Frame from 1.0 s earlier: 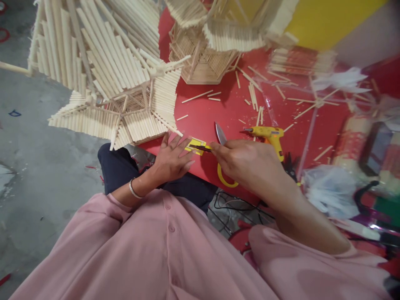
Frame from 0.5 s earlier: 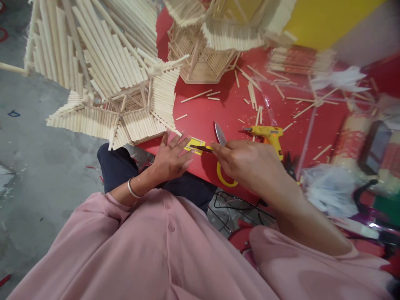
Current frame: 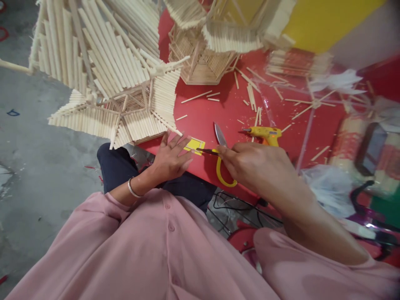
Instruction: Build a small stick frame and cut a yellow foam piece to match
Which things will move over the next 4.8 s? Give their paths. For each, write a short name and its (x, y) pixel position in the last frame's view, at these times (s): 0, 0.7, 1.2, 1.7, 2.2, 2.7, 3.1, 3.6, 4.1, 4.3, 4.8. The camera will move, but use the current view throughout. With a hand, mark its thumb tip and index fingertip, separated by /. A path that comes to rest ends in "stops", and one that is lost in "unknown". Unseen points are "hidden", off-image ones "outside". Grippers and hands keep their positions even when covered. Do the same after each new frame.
yellow and black utility knife: (215, 152) (221, 137) (215, 132) (218, 125) (215, 132) (212, 128) (210, 126) (209, 127) (208, 126) (208, 125) (210, 121)
right hand: (248, 156)/(244, 155) (242, 136)/(237, 141) (233, 129)/(235, 138) (233, 122)/(237, 132) (230, 131)/(234, 139) (225, 128)/(222, 132) (225, 127)/(219, 131) (223, 126)/(218, 132) (222, 125)/(218, 131) (223, 124)/(219, 130) (225, 119)/(223, 128)

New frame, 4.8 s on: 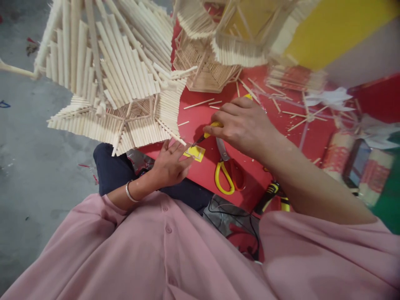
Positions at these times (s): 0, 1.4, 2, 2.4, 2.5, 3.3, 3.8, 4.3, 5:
yellow and black utility knife: (212, 128) (216, 114) (228, 106) stops
small yellow foam piece: (194, 152) (192, 148) (198, 144) (203, 149) (202, 144) (209, 131) (227, 141) (208, 129) (211, 141)
small square stick frame: (193, 152) (190, 146) (182, 130) stops
scissors with yellow and red handles: (224, 161) (224, 161) (224, 161) (224, 161) (227, 155) (247, 163) (278, 140) (235, 176) (231, 178)
left hand: (206, 168)/(212, 161) (207, 155)/(209, 154) (203, 142)/(207, 140) (231, 157)/(219, 160) (229, 152)/(215, 157) (237, 137)/(225, 153) (232, 138)/(220, 153) (240, 142)/(230, 143) (240, 155)/(236, 153)
right hand: (227, 128)/(224, 135) (241, 118)/(236, 117) (218, 154)/(223, 157) (235, 159)/(227, 167) (241, 164)/(234, 163) (243, 171)/(251, 160) (261, 153)/(267, 143) (247, 185)/(232, 174) (245, 190)/(228, 189)

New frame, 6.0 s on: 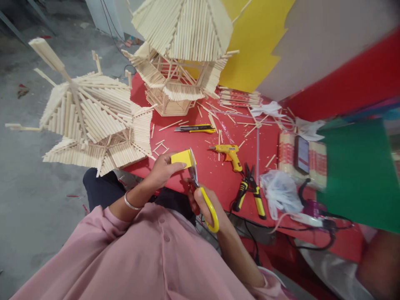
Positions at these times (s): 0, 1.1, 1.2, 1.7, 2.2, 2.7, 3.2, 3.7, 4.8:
left hand: (208, 167)/(205, 162) (205, 161)/(201, 163) (204, 161)/(201, 163) (205, 163)/(201, 166) (205, 164)/(200, 167) (204, 158)/(200, 159) (205, 154)/(199, 155) (206, 157)/(203, 160) (204, 161)/(199, 159)
right hand: (215, 192)/(203, 192) (210, 194)/(197, 189) (210, 193)/(198, 189) (210, 193)/(197, 190) (209, 192)/(196, 191) (207, 189)/(198, 192) (211, 189)/(196, 186) (212, 184)/(196, 180) (218, 191)/(201, 185)

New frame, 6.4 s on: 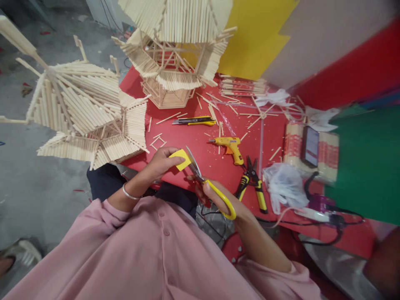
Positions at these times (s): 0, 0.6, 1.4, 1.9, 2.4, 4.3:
scissors with yellow and red handles: (201, 179) (200, 180) (193, 181) stops
right hand: (224, 186)/(208, 185) (222, 186)/(207, 185) (214, 188)/(199, 181) (212, 185)/(199, 182) (210, 184)/(199, 183) (209, 185)/(197, 185)

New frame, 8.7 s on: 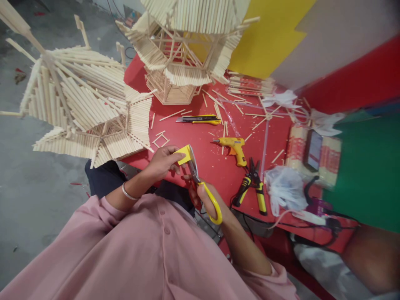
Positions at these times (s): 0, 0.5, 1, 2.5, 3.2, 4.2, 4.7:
left hand: (208, 156)/(202, 159) (207, 157)/(202, 159) (206, 158)/(201, 159) (208, 153)/(200, 159) (206, 155)/(198, 161) (206, 158)/(197, 168) (207, 159)/(200, 165)

